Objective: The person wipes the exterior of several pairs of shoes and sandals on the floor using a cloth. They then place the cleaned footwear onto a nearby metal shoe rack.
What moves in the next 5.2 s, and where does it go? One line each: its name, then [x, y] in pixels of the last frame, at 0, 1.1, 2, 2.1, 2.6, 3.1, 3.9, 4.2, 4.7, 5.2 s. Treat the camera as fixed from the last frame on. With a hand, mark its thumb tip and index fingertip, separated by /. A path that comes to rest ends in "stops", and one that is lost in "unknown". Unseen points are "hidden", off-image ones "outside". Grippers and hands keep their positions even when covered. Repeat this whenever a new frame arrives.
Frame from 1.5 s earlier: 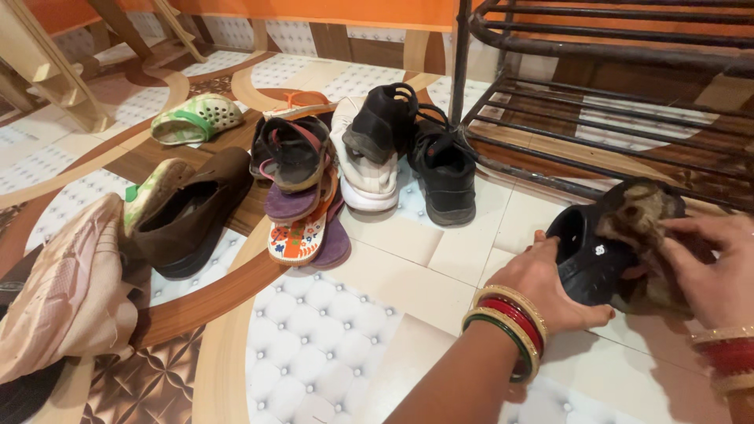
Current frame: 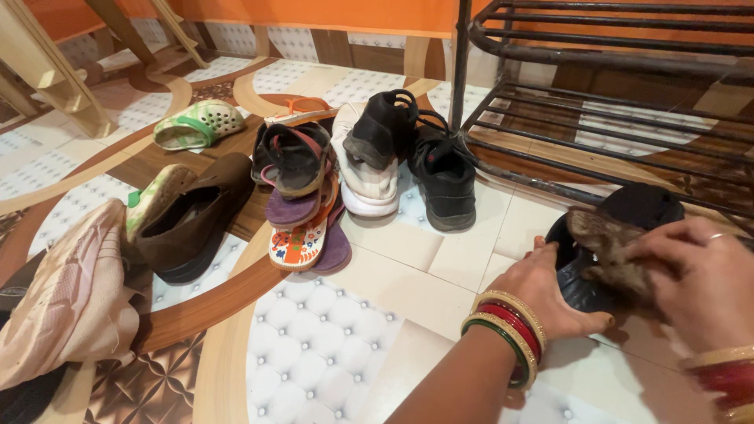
black clog with red-and-white charm: [610, 245] [601, 254] [607, 209] [593, 217] [652, 210] [621, 209] [638, 194] [642, 195] [637, 215] [614, 229]
brown cleaning cloth: [610, 250] [612, 246] [647, 192] [627, 183] [673, 224] [644, 176] [679, 183] [711, 205] [687, 238] [634, 207]
left hand: [608, 328]/[544, 249] [560, 339]/[528, 265] [624, 246]/[594, 166] [626, 238]/[596, 169] [657, 235]/[635, 179] [648, 225]/[620, 174] [675, 212]/[631, 145] [631, 243]/[605, 148] [624, 258]/[617, 172] [613, 254]/[610, 184]
right hand: [647, 263]/[627, 243] [644, 250]/[636, 242] [666, 192]/[665, 188] [638, 212]/[641, 199] [703, 195]/[672, 194] [662, 201]/[660, 183] [667, 197]/[687, 174] [711, 190]/[717, 177] [708, 200]/[693, 195] [659, 219]/[654, 207]

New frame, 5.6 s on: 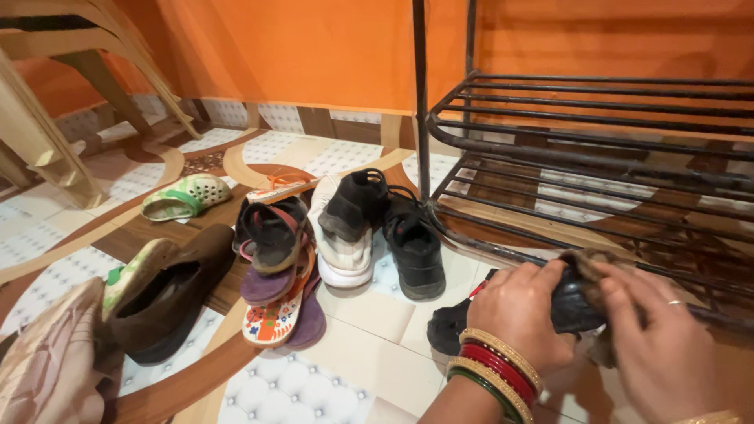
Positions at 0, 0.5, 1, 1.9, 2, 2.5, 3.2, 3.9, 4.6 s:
black clog with red-and-white charm: [565, 304] [558, 295] [558, 307] [558, 326] [557, 329] [545, 333] [548, 329] [537, 325] [539, 325]
brown cleaning cloth: [598, 283] [590, 281] [586, 274] [662, 306] [653, 295] [574, 322] [601, 310] [569, 298] [597, 301]
left hand: [563, 334]/[556, 268] [560, 330]/[546, 259] [567, 323]/[556, 265] [543, 383]/[525, 281] [544, 387]/[529, 288] [540, 386]/[517, 300] [541, 380]/[519, 299] [536, 369]/[514, 299] [486, 362]/[478, 316]
right hand: [613, 290]/[610, 272] [604, 292]/[606, 268] [573, 315]/[582, 275] [673, 280]/[657, 279] [662, 282]/[654, 276] [590, 312]/[587, 294] [631, 312]/[620, 293] [578, 329]/[565, 289] [627, 304]/[622, 291]

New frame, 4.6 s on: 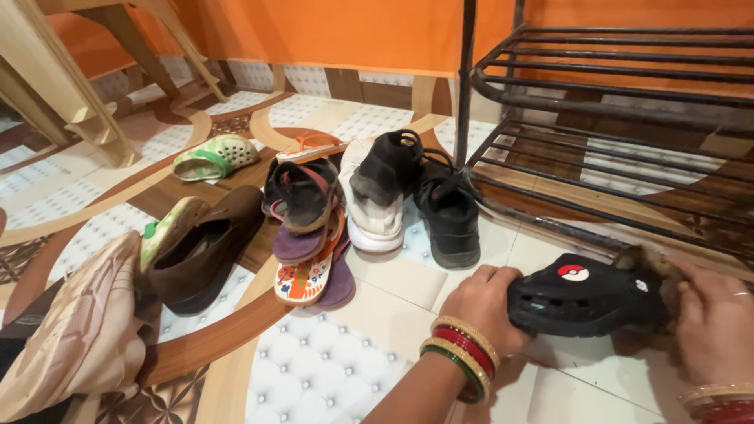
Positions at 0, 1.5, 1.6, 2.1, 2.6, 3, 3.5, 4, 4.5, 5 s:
black clog with red-and-white charm: [589, 297] [592, 289] [594, 283] [591, 275] [579, 269] [592, 243] [594, 225] [620, 218] [703, 257] [654, 263]
brown cleaning cloth: [650, 277] [593, 248] [646, 280] [565, 251] [635, 268] [650, 251] [648, 275] [685, 228] [719, 249] [708, 202]
left hand: [527, 331]/[520, 285] [554, 319]/[553, 278] [552, 318]/[557, 276] [553, 309]/[535, 277] [555, 304]/[541, 249] [564, 251]/[572, 170] [630, 279]/[555, 158] [631, 250]/[604, 162] [693, 286]/[687, 229] [667, 270]/[639, 262]
right hand: [686, 281]/[682, 267] [639, 283]/[628, 248] [665, 280]/[664, 252] [575, 306]/[557, 272] [661, 273]/[644, 252] [657, 246]/[672, 199] [662, 233]/[660, 202] [727, 218]/[709, 187] outside/[745, 200] [679, 248]/[670, 210]

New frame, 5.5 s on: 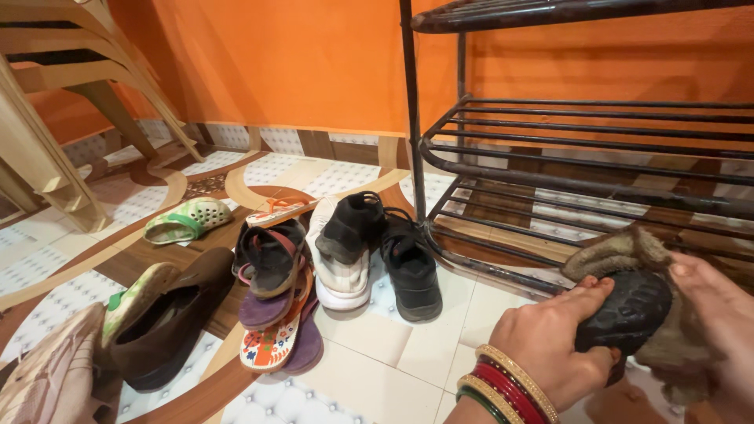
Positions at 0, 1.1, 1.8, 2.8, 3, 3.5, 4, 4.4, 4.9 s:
black clog with red-and-white charm: [622, 316] [573, 312] [558, 315] [539, 357] [538, 357] [547, 364] [523, 338] [526, 337] [535, 321]
brown cleaning cloth: [642, 271] [626, 368] [597, 301] [575, 306] [577, 315] [616, 350] [568, 342] [512, 288] [493, 286]
left hand: [611, 354]/[604, 281] [544, 329]/[551, 276] [590, 316]/[521, 288] [523, 376]/[512, 316] [524, 371]/[510, 310] [516, 364]/[527, 303] [522, 384]/[487, 258] [555, 380]/[507, 280] [559, 358]/[536, 310]
right hand: [671, 268]/[647, 259] [638, 326]/[618, 310] [613, 292]/[616, 274] [589, 321]/[591, 311] [594, 327]/[595, 319] [626, 319]/[613, 306] [570, 320]/[562, 308] [544, 314]/[530, 280] [520, 345]/[492, 305]

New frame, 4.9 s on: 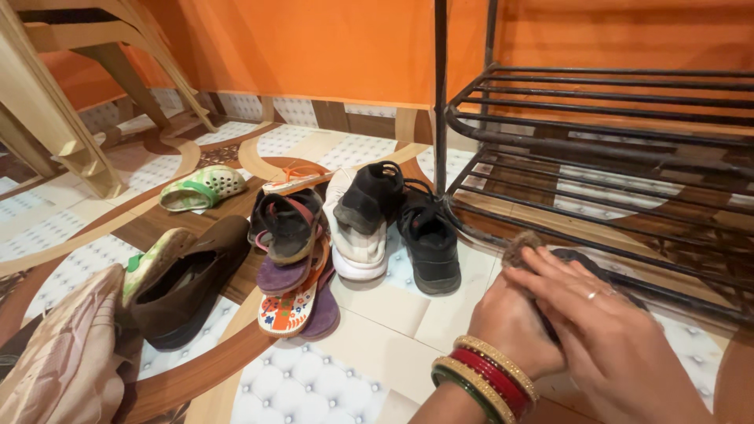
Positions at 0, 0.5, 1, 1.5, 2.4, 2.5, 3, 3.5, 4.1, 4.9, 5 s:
black clog with red-and-white charm: [565, 289] [564, 317] [538, 319] [552, 323] [543, 321] [542, 319] [547, 318] [553, 325] [551, 326] [569, 315] [563, 318]
brown cleaning cloth: [524, 251] [599, 294] [527, 281] [541, 302] [553, 289] [574, 309] [547, 320] [619, 309] [566, 295] [619, 369] [622, 382]
left hand: [590, 327]/[566, 277] [571, 363]/[517, 266] [568, 345]/[516, 260] [557, 354]/[495, 273] [581, 363]/[516, 272] [577, 371]/[514, 280] [535, 368]/[491, 269] [544, 378]/[491, 273] [547, 373]/[499, 273] [556, 357]/[487, 269] [550, 355]/[480, 272]
right hand: [551, 311]/[523, 270] [618, 298]/[624, 278] [554, 313]/[533, 280] [590, 340]/[575, 318] [575, 309]/[562, 277] [590, 306]/[573, 276] [559, 324]/[551, 295] [633, 312]/[631, 283] [586, 322]/[573, 289] [641, 391]/[625, 383] [641, 389]/[620, 367]

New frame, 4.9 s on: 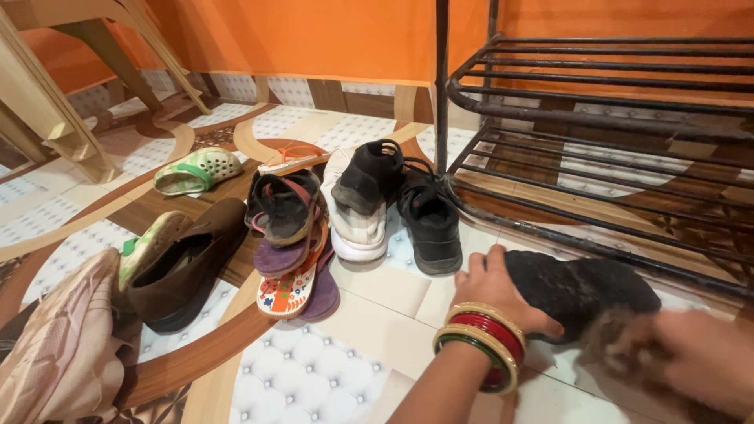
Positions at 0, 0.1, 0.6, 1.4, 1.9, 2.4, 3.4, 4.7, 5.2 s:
black clog with red-and-white charm: [574, 294] [567, 297] [562, 307] [569, 267] [564, 289] [550, 320] [520, 279] stops
brown cleaning cloth: [624, 347] [627, 361] [596, 377] [596, 377] hidden hidden hidden hidden hidden
left hand: [559, 336]/[490, 249] [553, 334]/[482, 253] [540, 299]/[476, 268] [557, 226]/[518, 190] [578, 287]/[521, 223] [521, 314]/[517, 257] [706, 249]/[672, 201] outside outside
right hand: [643, 370]/[627, 362] [643, 368]/[622, 346] [587, 321]/[606, 273] [622, 275]/[618, 289] [624, 292]/[608, 298] [601, 311]/[587, 323] [712, 258]/[691, 247] outside outside

